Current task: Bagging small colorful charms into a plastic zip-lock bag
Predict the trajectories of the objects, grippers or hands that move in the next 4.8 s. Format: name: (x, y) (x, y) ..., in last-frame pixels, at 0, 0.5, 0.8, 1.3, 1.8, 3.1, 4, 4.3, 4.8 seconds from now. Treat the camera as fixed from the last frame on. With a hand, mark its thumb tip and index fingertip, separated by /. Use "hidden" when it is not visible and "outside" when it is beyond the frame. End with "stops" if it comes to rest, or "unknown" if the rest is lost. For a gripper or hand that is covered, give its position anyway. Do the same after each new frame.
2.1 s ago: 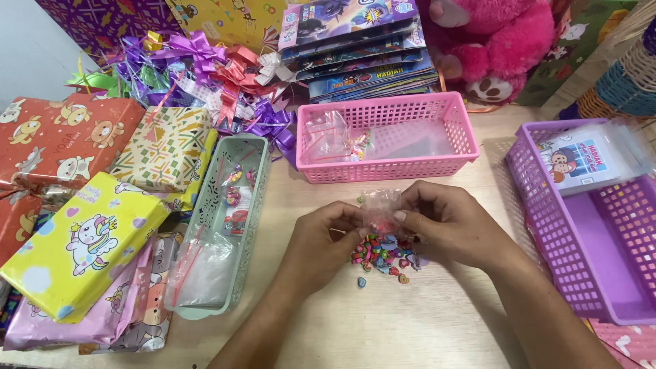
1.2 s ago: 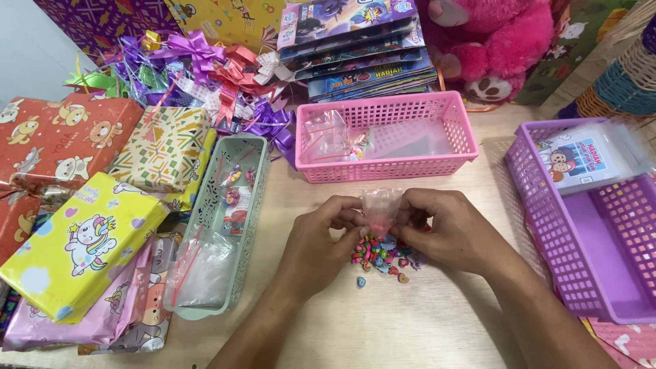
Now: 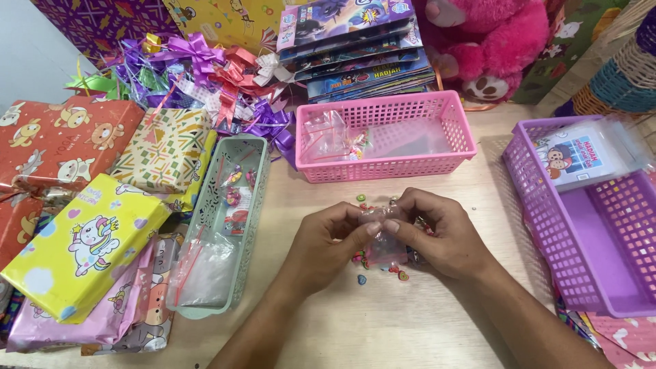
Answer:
small clear zip-lock bag with red seal: (384, 240) (385, 244) (386, 240) (384, 240) (371, 223) (401, 224) (396, 219) (391, 231) (375, 237)
left hand: (380, 228)/(379, 224) (375, 214)/(380, 219) (370, 217)/(376, 222) (374, 218)/(377, 220) (348, 203)/(355, 205) (395, 249)/(396, 243) (390, 244)/(390, 244) (391, 244)/(389, 235) (385, 226)/(385, 222)
right hand: (386, 227)/(393, 227) (386, 228)/(393, 230) (395, 217)/(396, 224) (375, 238)/(378, 238) (380, 233)/(388, 233) (393, 212)/(376, 228) (410, 196)/(398, 190) (394, 217)/(395, 217) (387, 227)/(386, 226)

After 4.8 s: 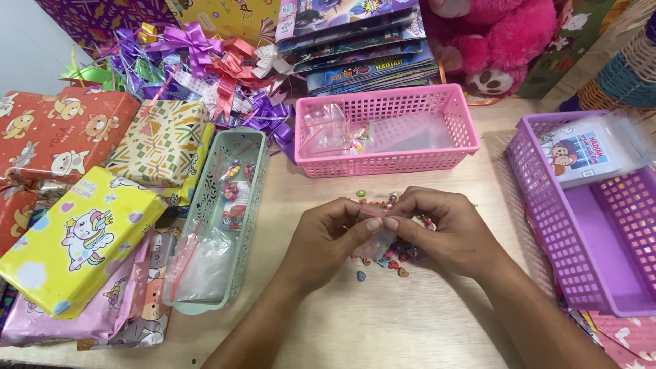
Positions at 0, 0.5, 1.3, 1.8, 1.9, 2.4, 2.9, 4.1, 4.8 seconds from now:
small clear zip-lock bag with red seal: (375, 234) (376, 238) (373, 237) (377, 232) (376, 231) (377, 236) (377, 235) (368, 213) (367, 207)
left hand: (385, 222)/(385, 218) (379, 220)/(377, 218) (379, 221)/(379, 218) (373, 217)/(372, 215) (369, 214)/(369, 213) (377, 218)/(376, 215) (376, 222)/(377, 219) (345, 197)/(347, 197) (372, 207)/(365, 202)
right hand: (387, 223)/(386, 223) (385, 225)/(386, 226) (386, 225)/(390, 227) (393, 218)/(397, 221) (394, 216)/(397, 220) (391, 223)/(394, 227) (389, 226)/(394, 232) (378, 239)/(386, 240) (381, 234)/(384, 230)

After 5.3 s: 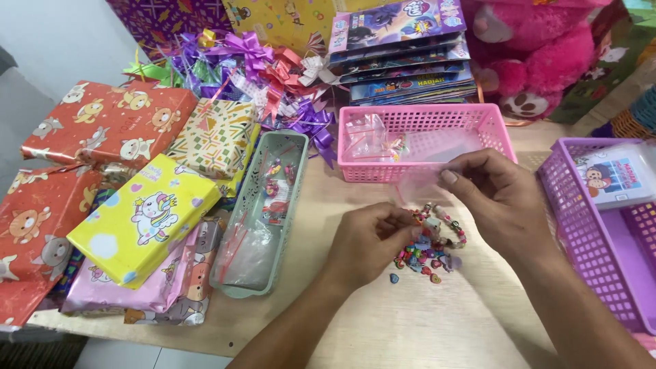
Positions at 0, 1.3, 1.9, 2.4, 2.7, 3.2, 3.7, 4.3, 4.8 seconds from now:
small clear zip-lock bag with red seal: (422, 184) (251, 256) stops
small clear zip-lock bag with red seal: (275, 167) hidden hidden (323, 158) (411, 183) (420, 209) (420, 209) (418, 202) (430, 212)
yellow flower charm: hidden hidden hidden (309, 173) (396, 192) (407, 211) (405, 210) (406, 201) (424, 208)
left hand: (419, 230)/(418, 225) (401, 250)/(397, 251) (400, 250)/(401, 245) (408, 222)/(404, 213) (423, 228)/(412, 195) (414, 218)/(409, 204) (399, 205)/(397, 200) (401, 213)/(383, 187) (411, 213)/(395, 192)
right hand: (443, 178)/(448, 171) (277, 192)/(269, 189) (274, 162)/(267, 163) (333, 152)/(335, 149) (433, 177)/(434, 170) (449, 211)/(445, 207) (448, 209)/(441, 210) (453, 207)/(452, 210) (438, 222)/(444, 222)

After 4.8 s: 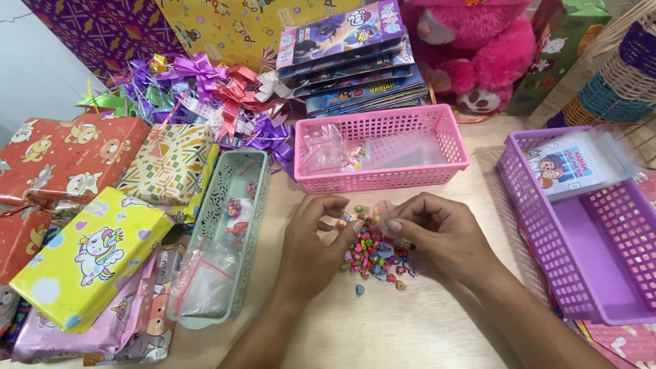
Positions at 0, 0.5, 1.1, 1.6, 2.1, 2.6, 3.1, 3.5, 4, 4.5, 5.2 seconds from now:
small clear zip-lock bag with red seal: (385, 218) (373, 229) (371, 229) (368, 225) (368, 226) (368, 222) (368, 226) (371, 233) (369, 228) (375, 236) (379, 237)
yellow flower charm: (377, 215) hidden hidden (364, 218) (362, 218) (362, 218) (363, 219) (364, 224) (361, 220) (360, 230) (359, 242)
left hand: (363, 222)/(346, 201) (381, 242)/(374, 241) (374, 239)/(376, 241) (372, 234)/(372, 241) (371, 239)/(368, 246) (370, 233)/(370, 238) (370, 236)/(359, 247) (370, 248)/(362, 253) (370, 240)/(363, 251) (384, 261)/(380, 210) (371, 253)/(377, 215)
right hand: (391, 228)/(398, 227) (378, 241)/(397, 232) (370, 252)/(385, 236) (373, 242)/(373, 245) (380, 239)/(385, 247) (377, 238)/(376, 240) (382, 238)/(391, 250) (393, 237)/(400, 240) (380, 240)/(380, 234) (378, 235)/(381, 238) (392, 232)/(397, 229)

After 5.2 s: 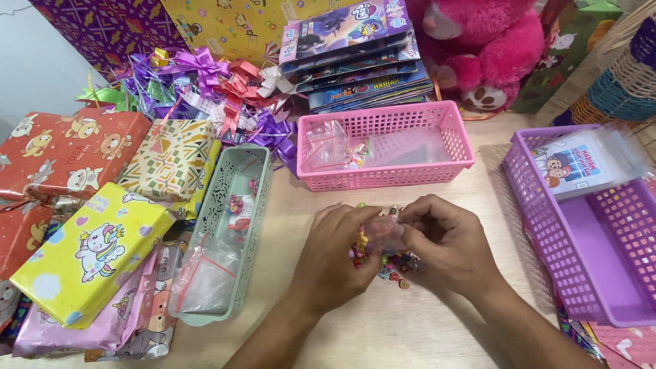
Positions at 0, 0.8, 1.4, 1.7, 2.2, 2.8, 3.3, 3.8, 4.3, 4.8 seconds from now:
small clear zip-lock bag with red seal: (382, 235) (375, 219) (369, 233) (375, 235) (387, 220) (380, 217) (380, 216) (382, 217) (378, 220) (375, 226)
yellow flower charm: (362, 240) (368, 212) (366, 242) (374, 239) (386, 230) (378, 222) (380, 228) (382, 231) (382, 232) (379, 235)
left hand: (374, 250)/(381, 213) (351, 211)/(348, 202) (361, 218)/(359, 211) (368, 222)/(366, 210) (377, 241)/(375, 225) (365, 230)/(365, 218) (366, 233)/(370, 222) (365, 230)/(367, 217) (367, 230)/(371, 225) (374, 230)/(377, 226)
right hand: (396, 230)/(401, 226) (383, 235)/(395, 231) (383, 241)/(386, 226) (385, 228)/(385, 226) (395, 222)/(392, 217) (395, 232)/(395, 227) (398, 233)/(398, 234) (395, 234)/(398, 233) (395, 230)/(394, 232) (393, 234)/(388, 233)

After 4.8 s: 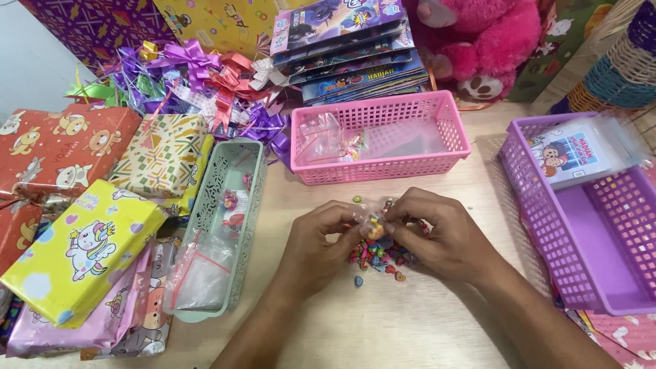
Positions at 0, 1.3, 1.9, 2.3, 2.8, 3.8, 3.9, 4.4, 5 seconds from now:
small clear zip-lock bag with red seal: (371, 219) (372, 211) (375, 210) (371, 206) (369, 210) (388, 201) (384, 200) (395, 209) (395, 192)
yellow flower charm: (375, 229) (384, 255) stops
left hand: (370, 223)/(372, 219) (372, 226)/(367, 216) (365, 223)/(361, 211) (367, 222)/(357, 208) (356, 213)/(353, 209) (374, 222)/(368, 217) (373, 218)/(367, 212) (372, 218)/(369, 216) (359, 210)/(361, 216)
right hand: (389, 227)/(384, 226) (388, 220)/(388, 216) (393, 215)/(392, 206) (386, 226)/(385, 212) (400, 215)/(398, 192) (397, 211)/(407, 208) (383, 225)/(384, 210) (377, 241)/(379, 236) (379, 235)/(383, 232)

